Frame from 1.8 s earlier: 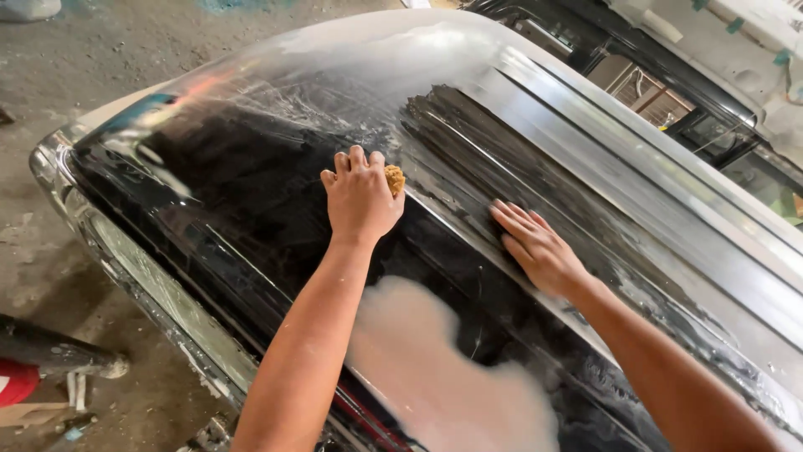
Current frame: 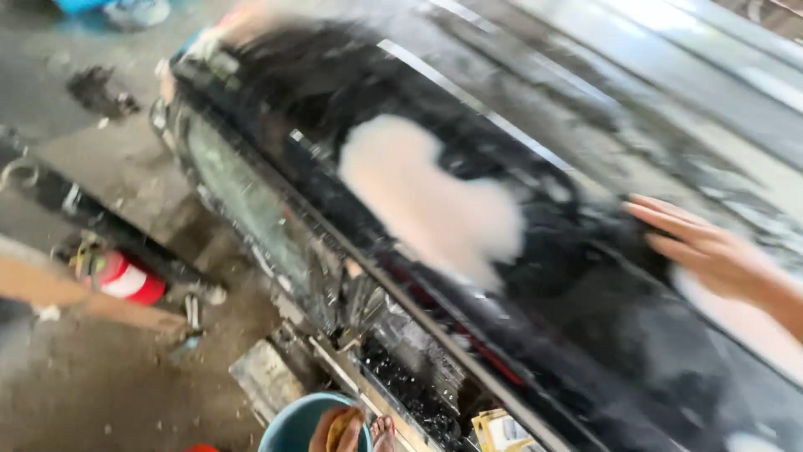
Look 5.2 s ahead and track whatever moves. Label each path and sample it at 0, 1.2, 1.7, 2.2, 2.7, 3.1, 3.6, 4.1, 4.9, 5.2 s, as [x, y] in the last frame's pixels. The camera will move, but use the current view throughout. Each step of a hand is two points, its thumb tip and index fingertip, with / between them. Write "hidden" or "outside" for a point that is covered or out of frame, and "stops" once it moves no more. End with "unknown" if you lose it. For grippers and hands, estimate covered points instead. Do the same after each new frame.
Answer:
yellow sponge: [339, 429] [524, 64] [455, 65] [457, 65] [458, 62] [456, 61] [454, 61] [450, 63] [436, 67] [421, 71]
dark sandpaper piece: hidden [740, 139] [719, 133] hidden hidden hidden hidden hidden outside hidden
left hand: [363, 423]/[357, 414] [544, 71]/[536, 50] [469, 73]/[460, 51] [469, 75]/[457, 57] [469, 74]/[460, 50] [468, 76]/[458, 49] [466, 76]/[455, 49] [462, 77]/[452, 51] [449, 76]/[442, 56] [436, 81]/[428, 59]
right hand: [652, 243]/[629, 210] [657, 201]/[637, 169] [642, 203]/[624, 174] [668, 213]/[655, 177] [752, 244]/[738, 215] outside [767, 223]/[762, 183] [646, 169]/[643, 132] outside [713, 151]/[717, 125]

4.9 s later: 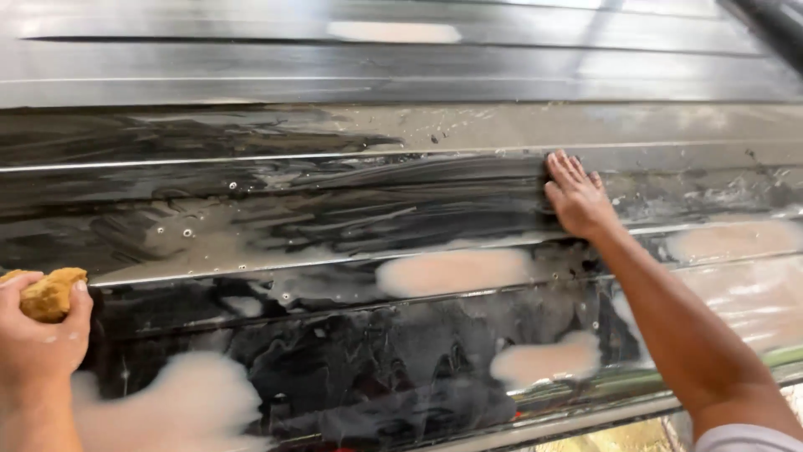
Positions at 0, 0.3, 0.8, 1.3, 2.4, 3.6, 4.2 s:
dark sandpaper piece: [557, 171] hidden hidden hidden [555, 245] stops
right hand: [529, 183]/[529, 153] [340, 188]/[329, 156] [313, 200]/[301, 168] [525, 181]/[525, 151] [490, 197]/[493, 161] [332, 200]/[332, 161] [539, 268]/[548, 215]

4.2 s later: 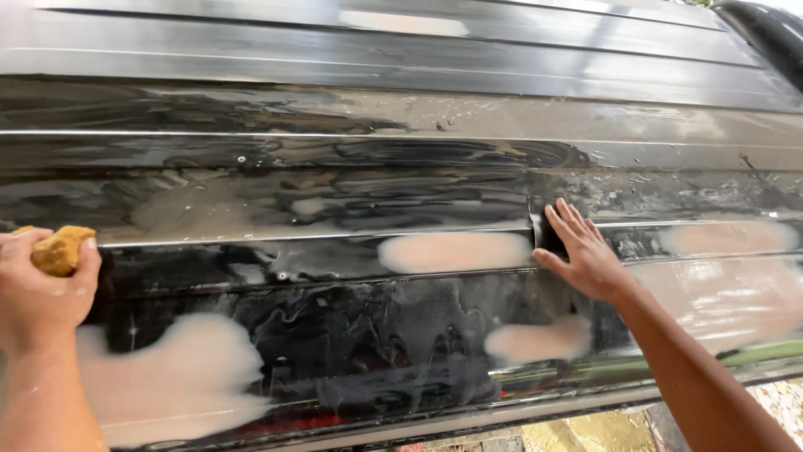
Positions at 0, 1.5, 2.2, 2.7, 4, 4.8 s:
dark sandpaper piece: [550, 229] hidden hidden [349, 233] hidden hidden
right hand: [533, 254]/[544, 206] [432, 214]/[421, 186] [380, 226]/[359, 201] [372, 250]/[352, 236] [495, 235]/[484, 210] [373, 180]/[365, 151]

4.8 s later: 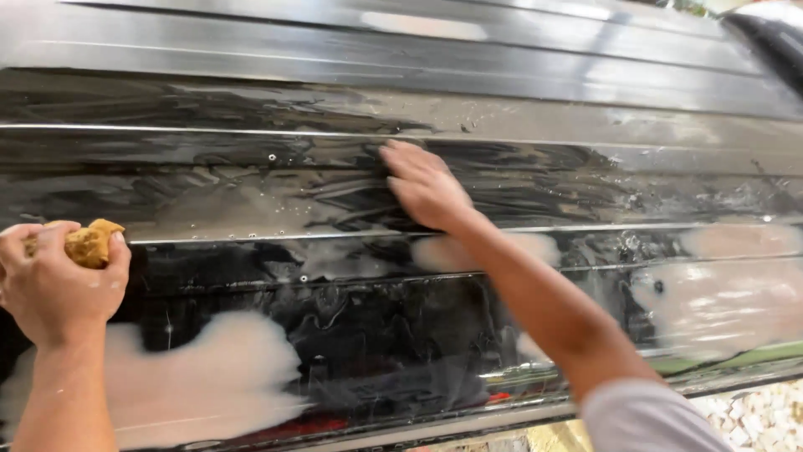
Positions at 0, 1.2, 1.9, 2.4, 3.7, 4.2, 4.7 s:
yellow sponge: [88, 244] [135, 213] [474, 125] [156, 225] [160, 232] [156, 230] [152, 231]
dark sandpaper piece: hidden [334, 130] [393, 141] [431, 148] [367, 128] [362, 116] [347, 110]
left hand: [109, 242]/[77, 233] [161, 201]/[137, 201] [467, 145]/[470, 119] [183, 218]/[152, 208] [185, 231]/[147, 212] [176, 223]/[143, 212] [175, 226]/[141, 215]
right hand: [398, 181]/[390, 152] [335, 150]/[331, 141] [432, 146]/[423, 129] [440, 150]/[424, 140] [384, 141]/[368, 133] [379, 126]/[357, 115] [369, 118]/[347, 113]

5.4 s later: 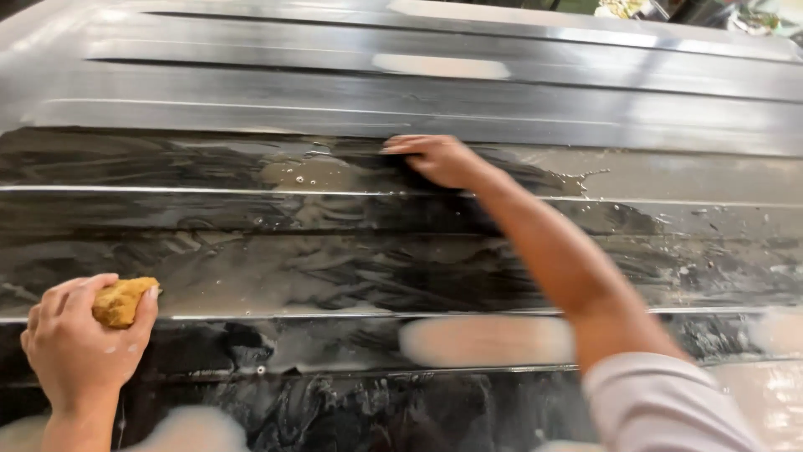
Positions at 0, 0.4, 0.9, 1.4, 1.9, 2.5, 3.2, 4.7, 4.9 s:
dark sandpaper piece: [397, 152] [368, 151] [451, 163] [405, 164] [466, 161] [444, 165] [445, 160] [483, 176] [478, 176]
right hand: [418, 163]/[392, 155] [391, 164]/[368, 155] [464, 168]/[443, 154] [426, 172]/[406, 161] [468, 167]/[446, 161] [458, 166]/[436, 159] [461, 170]/[436, 155] [467, 190]/[481, 161] [476, 190]/[483, 166]

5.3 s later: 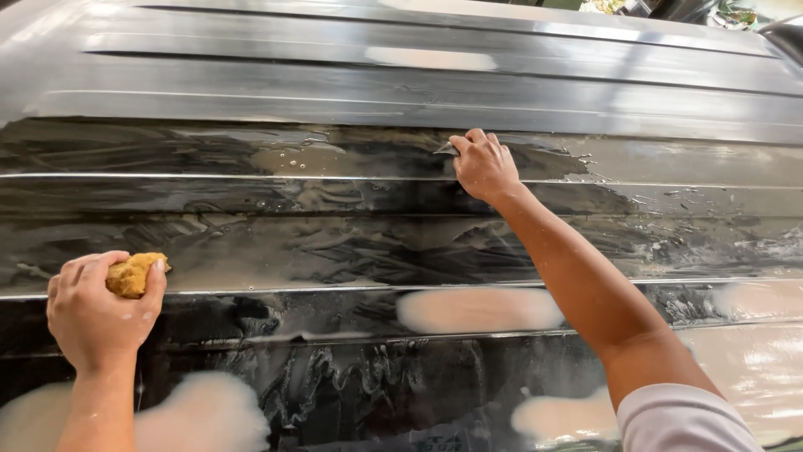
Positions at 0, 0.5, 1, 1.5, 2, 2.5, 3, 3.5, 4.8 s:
dark sandpaper piece: [452, 149] [437, 149] [440, 145] [431, 139] [430, 134] [435, 149] [529, 144] [539, 157] hidden
right hand: [454, 159]/[450, 142] [432, 152]/[428, 141] [441, 157]/[428, 144] [437, 151]/[423, 139] [437, 151]/[423, 141] [438, 156]/[425, 143] [528, 148]/[514, 136] [530, 157]/[523, 143] [339, 219]/[316, 214]

